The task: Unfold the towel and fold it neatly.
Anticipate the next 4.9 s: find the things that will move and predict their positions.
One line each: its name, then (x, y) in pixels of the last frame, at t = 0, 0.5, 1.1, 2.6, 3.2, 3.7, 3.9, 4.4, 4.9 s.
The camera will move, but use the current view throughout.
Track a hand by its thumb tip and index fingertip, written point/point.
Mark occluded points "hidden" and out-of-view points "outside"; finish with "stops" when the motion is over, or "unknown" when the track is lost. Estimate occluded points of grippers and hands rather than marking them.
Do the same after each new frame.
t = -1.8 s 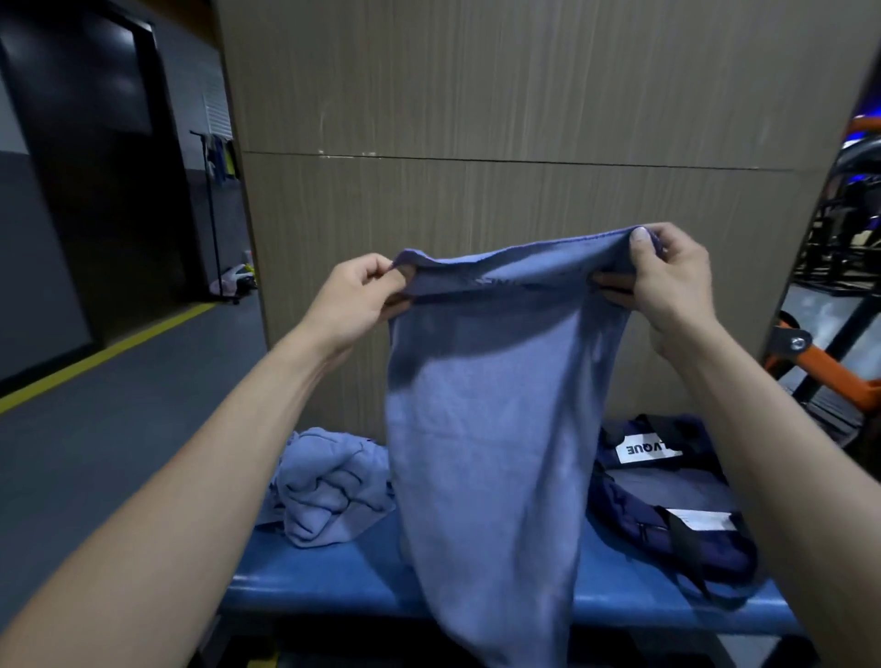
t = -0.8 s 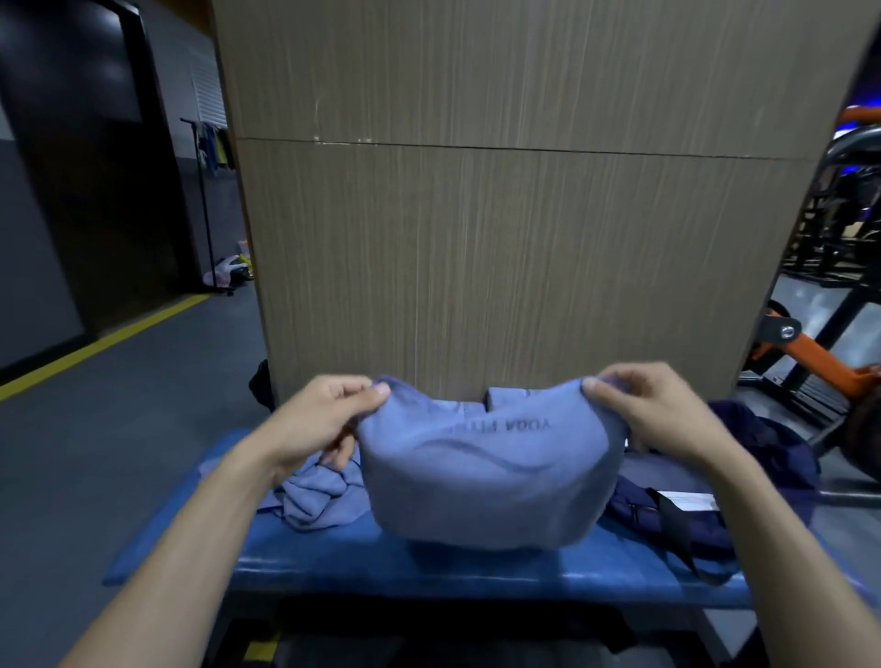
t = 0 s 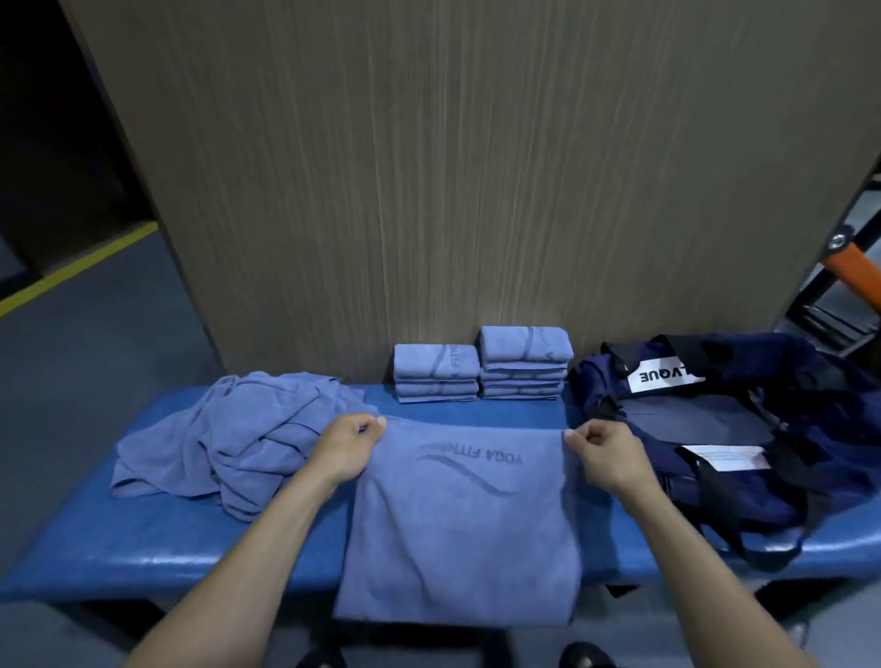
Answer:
blue Yoga Fitness towel: (464, 516) (464, 521) (463, 522) (451, 530) (415, 520) (445, 553) (461, 563) (468, 383) (463, 511)
left hand: (386, 417)/(372, 442) (385, 435)/(388, 438) (389, 438)/(401, 436) (303, 447)/(289, 443) (249, 368)/(245, 370) (280, 454)/(292, 438) (297, 481)/(304, 471) (344, 351)/(348, 343) (359, 587)/(354, 579)
right hand: (565, 433)/(574, 452) (544, 446)/(556, 456) (531, 454)/(543, 457) (604, 420)/(615, 415) (602, 429)/(590, 404) (643, 466)/(657, 465) (642, 484)/(658, 478) (611, 367)/(625, 362) (592, 581)/(598, 570)

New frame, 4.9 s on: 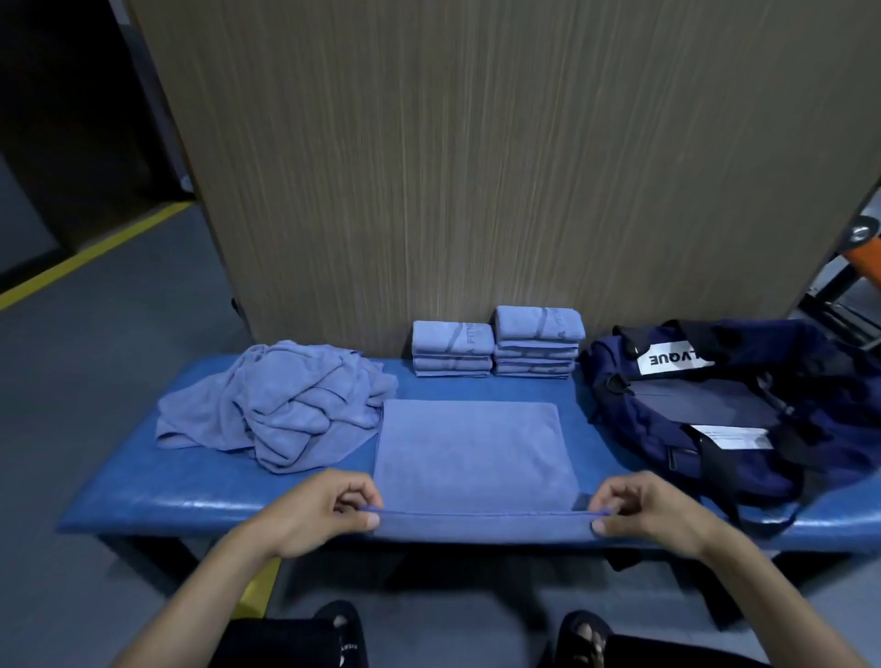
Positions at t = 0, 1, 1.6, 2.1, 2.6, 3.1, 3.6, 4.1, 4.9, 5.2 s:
blue Yoga Fitness towel: (476, 468) (468, 462) (468, 462) (469, 462) (469, 456) (453, 452) (419, 391) (437, 361) (458, 440) (456, 430)
left hand: (381, 527)/(376, 521) (378, 417)/(386, 420) (383, 415)/(383, 420) (385, 423)/(381, 420) (394, 426)/(397, 420) (378, 414)/(378, 427) (361, 339)/(364, 329) (394, 377)/(400, 361) (500, 520)/(515, 512) (507, 505)/(496, 476)
right hand: (593, 536)/(599, 527) (548, 421)/(545, 420) (550, 421)/(547, 421) (542, 429)/(552, 429) (550, 395)/(552, 392) (529, 392)/(526, 388) (508, 382)/(500, 381) (498, 338)/(491, 344) (499, 387)/(503, 370) (481, 422)/(478, 455)

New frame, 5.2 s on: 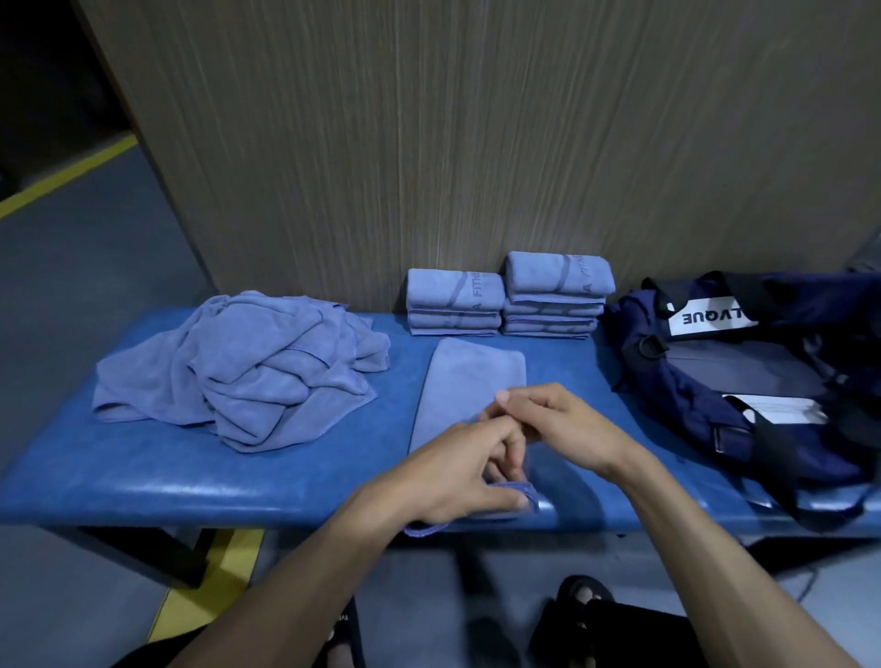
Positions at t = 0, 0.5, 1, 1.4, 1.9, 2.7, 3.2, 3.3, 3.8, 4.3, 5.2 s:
blue Yoga Fitness towel: (465, 406) (481, 424) (483, 454) (480, 460) (482, 448) (478, 442) (478, 441) (478, 441) (477, 441) (477, 439) (479, 449)
left hand: (528, 498)/(515, 464) (516, 535)/(501, 480) (438, 542)/(454, 516) (445, 562)/(457, 533) (436, 528)/(429, 527) (434, 473)/(403, 502) (435, 475)/(412, 486) (433, 474)/(413, 484) (415, 482)/(440, 479) (439, 516)/(441, 480) (440, 457)/(393, 479)
right hand: (495, 397)/(491, 435) (527, 512)/(537, 503) (560, 552)/(564, 547) (553, 577)/(515, 536) (541, 532)/(535, 529) (536, 483)/(551, 500) (538, 480)/(549, 489) (538, 479)/(549, 487) (533, 487)/(530, 474) (533, 537)/(517, 490) (539, 461)/(537, 465)

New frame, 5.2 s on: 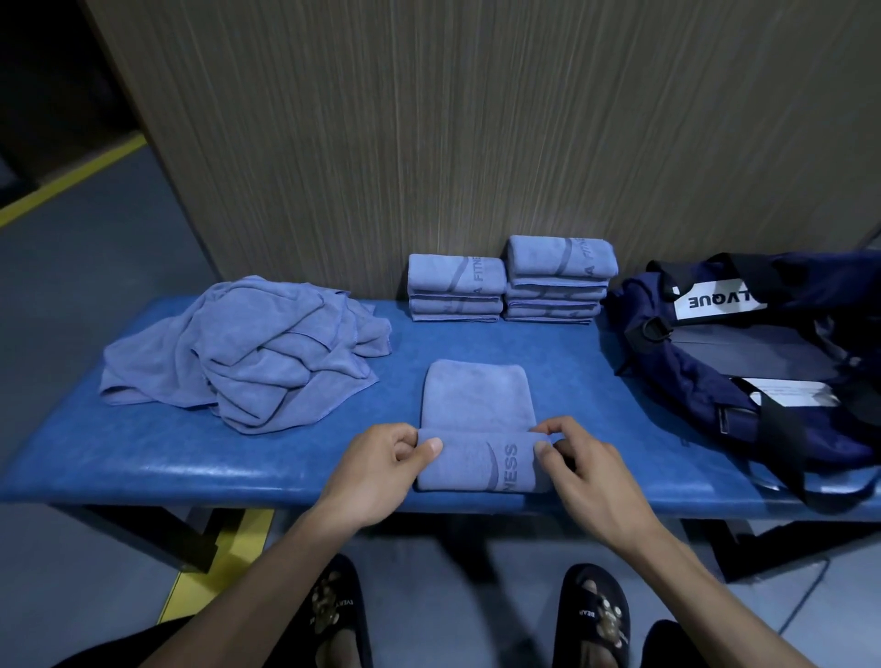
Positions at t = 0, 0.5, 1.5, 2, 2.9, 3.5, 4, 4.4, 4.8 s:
left hand: (439, 438)/(393, 459) (438, 432)/(422, 427) (439, 472)/(449, 431) (438, 444)/(435, 439) (434, 396)/(416, 438) (427, 393)/(414, 420) (453, 391)/(444, 379) (498, 459)/(484, 398) (448, 440)/(463, 407)
right hand: (540, 442)/(537, 446) (533, 431)/(543, 438) (529, 486)/(518, 442) (542, 460)/(534, 445) (534, 405)/(534, 421) (527, 398)/(537, 409) (524, 394)/(535, 407) (492, 409)/(489, 401) (513, 450)/(491, 398)

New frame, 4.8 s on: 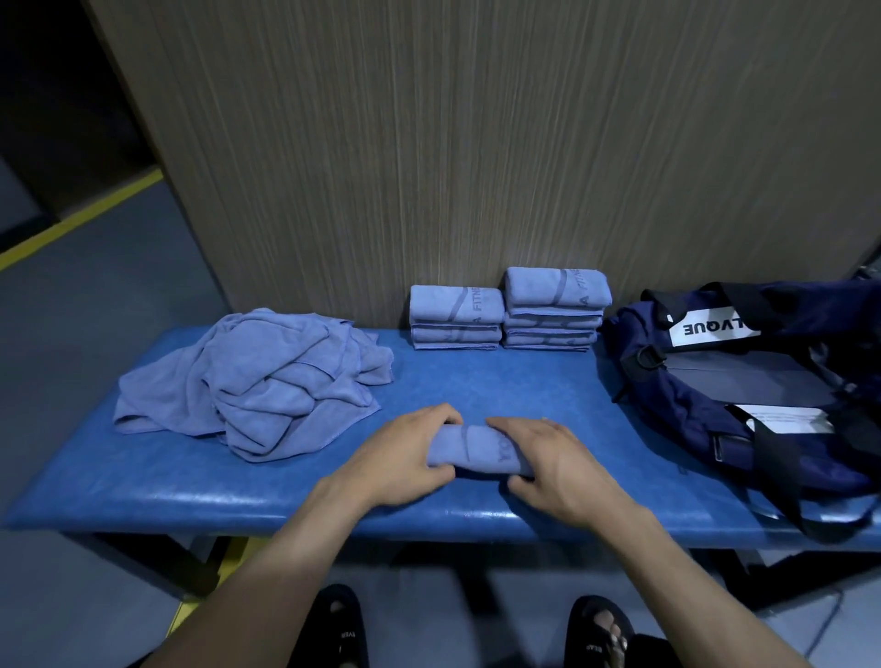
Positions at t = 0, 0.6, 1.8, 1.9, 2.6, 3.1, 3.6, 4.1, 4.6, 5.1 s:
blue Yoga Fitness towel: (476, 449) (474, 411) (477, 397) (462, 398) (475, 418) (451, 386) (436, 333) (452, 306) (471, 303) (453, 281)
left hand: (447, 468)/(461, 435) (431, 368)/(430, 402) (476, 421)/(476, 372) (471, 401)/(470, 380) (461, 358)/(493, 387) (457, 341)/(459, 356) (395, 288)/(424, 313) (435, 289)/(444, 309) (432, 295)/(434, 289) (412, 273)/(408, 270)
right hand: (510, 479)/(489, 426) (497, 422)/(496, 403) (481, 371)/(480, 396) (481, 370)/(485, 387) (467, 366)/(461, 374) (433, 402)/(452, 396) (428, 360)/(431, 354) (448, 316)/(448, 322) (497, 290)/(492, 292) (488, 279)/(499, 266)

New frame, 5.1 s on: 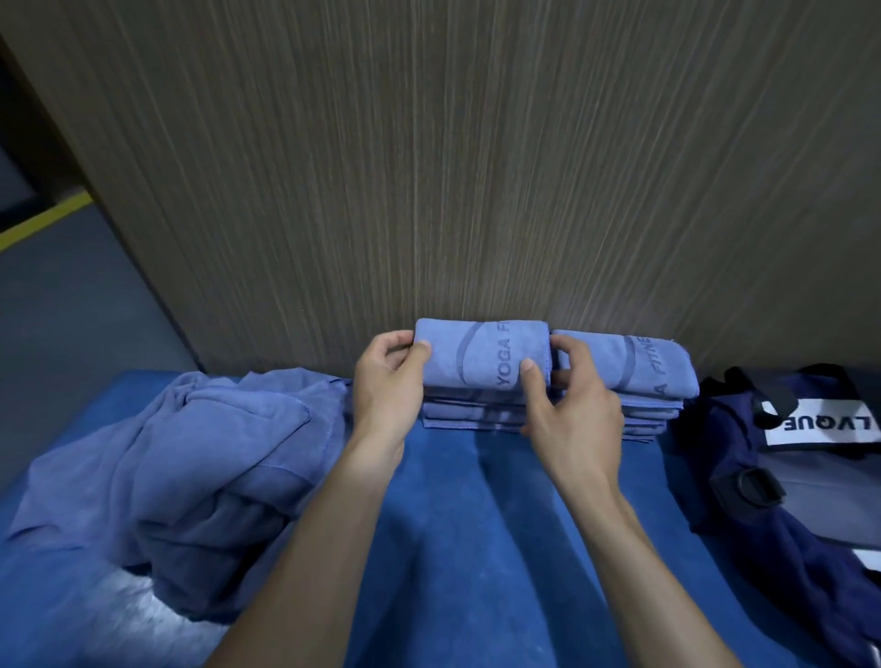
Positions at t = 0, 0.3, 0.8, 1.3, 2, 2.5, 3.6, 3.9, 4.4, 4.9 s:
blue towel: hidden hidden hidden hidden hidden hidden (257, 476) (217, 486) (377, 610) outside
left hand: (427, 340)/(421, 332) (427, 339)/(419, 331) (432, 338)/(426, 333) (431, 335)/(429, 334) (455, 366)/(468, 334) (455, 381)/(468, 345) (259, 465)/(248, 429) (176, 452)/(162, 459) (352, 461)/(348, 486) (414, 481)/(417, 487)
right hand: (533, 360)/(548, 340) (531, 359)/(548, 337) (533, 376)/(540, 337) (485, 412)/(491, 353) (488, 415)/(492, 346) (484, 426)/(487, 354) (445, 531)/(437, 454) (454, 590)/(447, 513) (408, 606)/(418, 507) (534, 585)/(491, 560)

